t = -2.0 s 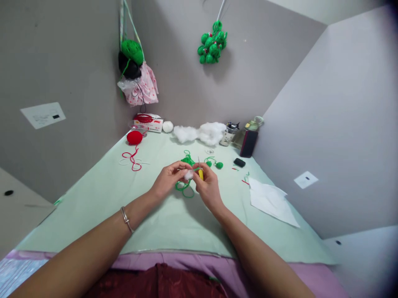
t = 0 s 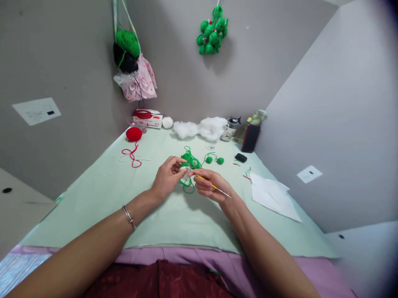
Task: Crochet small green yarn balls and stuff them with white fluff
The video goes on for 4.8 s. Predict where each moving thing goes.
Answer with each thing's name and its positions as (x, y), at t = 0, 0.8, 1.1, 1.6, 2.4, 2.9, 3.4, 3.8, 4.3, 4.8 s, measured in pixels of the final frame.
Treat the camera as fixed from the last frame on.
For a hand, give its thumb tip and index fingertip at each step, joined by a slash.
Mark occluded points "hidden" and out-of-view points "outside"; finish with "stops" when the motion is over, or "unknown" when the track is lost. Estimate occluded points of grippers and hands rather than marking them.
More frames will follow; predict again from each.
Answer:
yellow crochet hook: (209, 184) (205, 190) (204, 193) (202, 181) (204, 175) (205, 171) (208, 171) (202, 174) (203, 177) (203, 181)
small tuft of white fluff: (186, 174) (185, 175) (183, 174) (182, 168) (184, 168) (189, 171) (189, 175) (186, 171) (176, 164) (182, 169)
small green crochet ball with yarn tail: (184, 166) (186, 168) (185, 166) (184, 162) (186, 161) (190, 164) (192, 166) (188, 166) (179, 157) (185, 162)
left hand: (189, 170)/(187, 165) (187, 169)/(188, 166) (184, 165)/(186, 162) (185, 163)/(185, 162) (187, 163)/(188, 161) (191, 166)/(188, 166) (193, 169)/(188, 167) (187, 165)/(182, 165) (179, 156)/(178, 156) (186, 162)/(183, 162)
right hand: (193, 172)/(191, 177) (186, 177)/(188, 187) (185, 178)/(182, 186) (198, 163)/(196, 170) (189, 166)/(192, 176) (188, 169)/(198, 178) (190, 169)/(198, 176) (184, 172)/(192, 178) (197, 174)/(203, 178) (196, 165)/(197, 177)

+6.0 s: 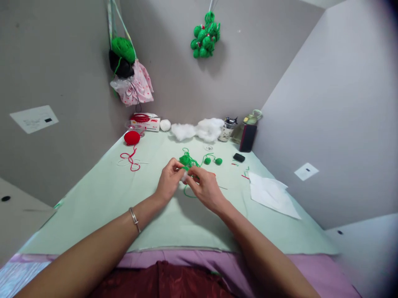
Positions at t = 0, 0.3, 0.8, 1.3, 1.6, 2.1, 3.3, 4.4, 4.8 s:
right hand: (189, 177)/(190, 183) (191, 171)/(197, 178) (188, 171)/(195, 178) (188, 175)/(193, 180) (185, 174)/(193, 179) (188, 174)/(192, 179) (190, 173)/(195, 178) (187, 172)/(194, 178) (187, 179)/(190, 181)

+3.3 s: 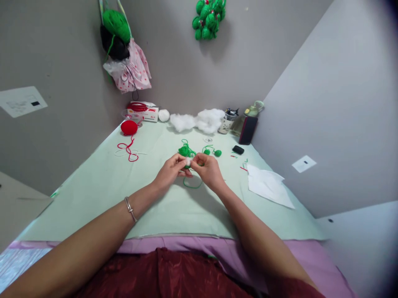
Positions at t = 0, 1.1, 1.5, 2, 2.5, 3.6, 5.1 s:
yellow crochet hook: hidden hidden hidden hidden hidden (203, 171) (206, 179)
small tuft of white fluff: (188, 161) (188, 164) (187, 165) (187, 163) (185, 164) (177, 159) (181, 162)
small green crochet ball with yarn tail: (187, 166) (189, 160) (187, 164) (187, 159) (186, 160) (176, 155) (180, 158)
left hand: (191, 160)/(187, 163) (189, 161)/(187, 160) (188, 165)/(184, 162) (190, 162)/(187, 159) (187, 160)/(184, 158) (180, 158)/(176, 155) (183, 163)/(184, 158)
right hand: (190, 163)/(195, 168) (187, 162)/(194, 169) (187, 169)/(190, 171) (187, 163)/(192, 169) (186, 163)/(190, 170) (199, 167)/(194, 170) (190, 167)/(191, 172)

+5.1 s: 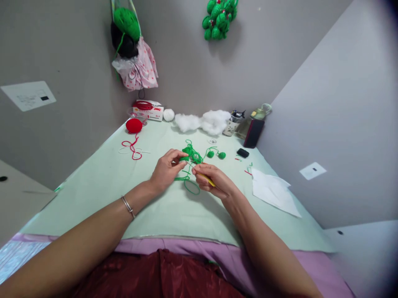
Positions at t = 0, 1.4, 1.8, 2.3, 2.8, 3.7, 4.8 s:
yellow crochet hook: (210, 181) (207, 180) (205, 163) (198, 164) (201, 164) (204, 178) (210, 186)
small tuft of white fluff: (185, 163) (184, 163) (185, 163) (188, 167) (191, 170) (188, 167) (186, 164)
left hand: (187, 163)/(188, 158) (187, 159)/(186, 156) (188, 162)/(190, 158) (190, 167)/(195, 161) (194, 164)/(196, 160) (190, 162)/(189, 158) (184, 158)/(184, 154)
right hand: (194, 168)/(195, 174) (193, 173)/(190, 180) (195, 160)/(194, 164) (188, 161)/(194, 161) (191, 163)/(197, 162) (193, 167)/(192, 176) (187, 172)/(185, 181)

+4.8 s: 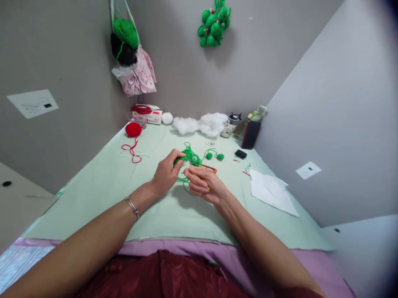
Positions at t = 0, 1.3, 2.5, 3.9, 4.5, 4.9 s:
yellow crochet hook: (208, 187) hidden hidden (220, 185) stops
small tuft of white fluff: (184, 166) (187, 159) (187, 166) (179, 155) (185, 160) (188, 164)
small green crochet ball with yarn tail: (182, 161) (188, 155) (188, 162) (182, 153) (186, 155) (190, 161)
left hand: (182, 160)/(182, 157) (187, 157)/(185, 152) (190, 162)/(183, 160) (184, 154)/(179, 154) (188, 160)/(183, 157) (192, 163)/(186, 161)
right hand: (185, 173)/(183, 182) (198, 156)/(201, 162) (186, 166)/(193, 176) (209, 152)/(212, 151) (202, 154)/(202, 162) (190, 163)/(194, 173)

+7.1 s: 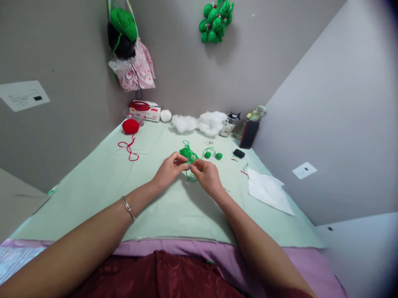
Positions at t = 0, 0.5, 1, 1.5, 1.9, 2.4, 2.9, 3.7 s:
left hand: (190, 166)/(185, 164) (188, 169)/(183, 167) (191, 169)/(184, 166) (191, 166)/(187, 164) (188, 169)/(184, 167) (191, 169)/(188, 165) (192, 167)/(186, 165) (196, 174)/(194, 167)
right hand: (190, 166)/(192, 172) (186, 172)/(188, 176) (187, 170)/(191, 176) (189, 168)/(192, 174) (185, 174)/(185, 177) (188, 170)/(193, 176) (190, 168)/(194, 175) (196, 166)/(199, 172)

